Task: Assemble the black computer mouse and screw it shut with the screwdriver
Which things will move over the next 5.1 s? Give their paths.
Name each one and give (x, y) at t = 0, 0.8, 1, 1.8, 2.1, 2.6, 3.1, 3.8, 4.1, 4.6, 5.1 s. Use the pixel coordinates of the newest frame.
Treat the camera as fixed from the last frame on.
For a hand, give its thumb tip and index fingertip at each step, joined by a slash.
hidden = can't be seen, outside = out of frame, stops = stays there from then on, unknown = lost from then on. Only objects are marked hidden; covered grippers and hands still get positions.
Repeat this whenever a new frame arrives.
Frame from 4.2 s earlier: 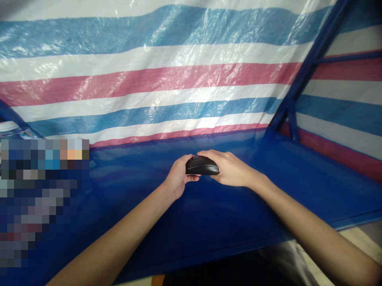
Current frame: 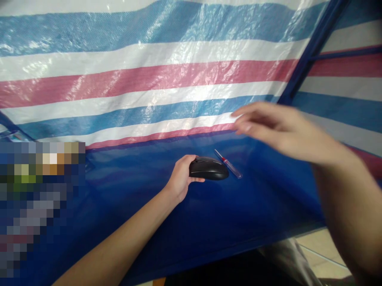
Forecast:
black computer mouse: (209, 168) (205, 164) (207, 164) (210, 167) (210, 169) (210, 170) (210, 175) stops
left hand: (196, 156)/(202, 159) (195, 155)/(198, 157) (201, 155)/(202, 156) (218, 176)/(213, 159) (218, 177)/(213, 159) (216, 180)/(210, 163) (215, 185)/(210, 170) stops

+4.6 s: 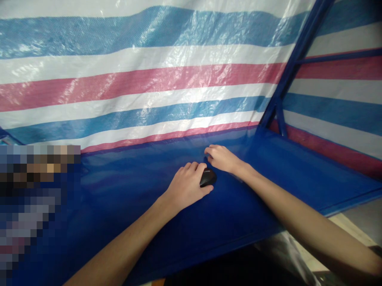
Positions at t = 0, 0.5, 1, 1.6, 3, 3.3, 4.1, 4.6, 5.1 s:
black computer mouse: (206, 178) (206, 178) (206, 178) (206, 177) (206, 172) (199, 169) (195, 175) stops
left hand: (210, 186)/(206, 173) (211, 186)/(206, 173) (211, 187)/(205, 173) (212, 186)/(206, 173) (215, 178)/(209, 167) (205, 157)/(204, 158) (199, 160)/(200, 160) stops
right hand: (211, 156)/(206, 157) (212, 156)/(207, 159) (207, 154)/(200, 155) (204, 156)/(198, 158) (207, 154)/(202, 156) (206, 149)/(203, 150) (205, 150)/(199, 153) (202, 154)/(199, 159) (201, 155)/(194, 158)

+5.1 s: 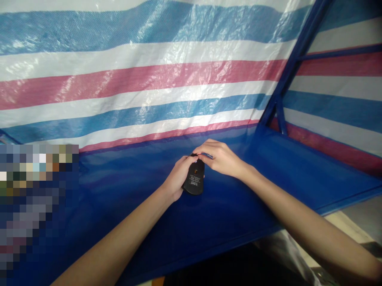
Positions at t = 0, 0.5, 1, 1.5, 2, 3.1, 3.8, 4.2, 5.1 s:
black computer mouse: (194, 175) (194, 175) (195, 175) (195, 175) (195, 175) (194, 175) (196, 180) (197, 181) (198, 184)
small screwdriver with clear and red handle: (226, 167) (226, 167) (226, 167) (226, 167) (226, 167) (226, 167) (216, 158) (217, 157) (211, 147)
right hand: (200, 154)/(193, 156) (203, 155)/(198, 158) (201, 156)/(197, 148) (201, 157)/(197, 149) (202, 155)/(198, 152) (210, 155)/(215, 154) (215, 160)/(208, 162) (215, 159)/(213, 160) (204, 158)/(201, 153)

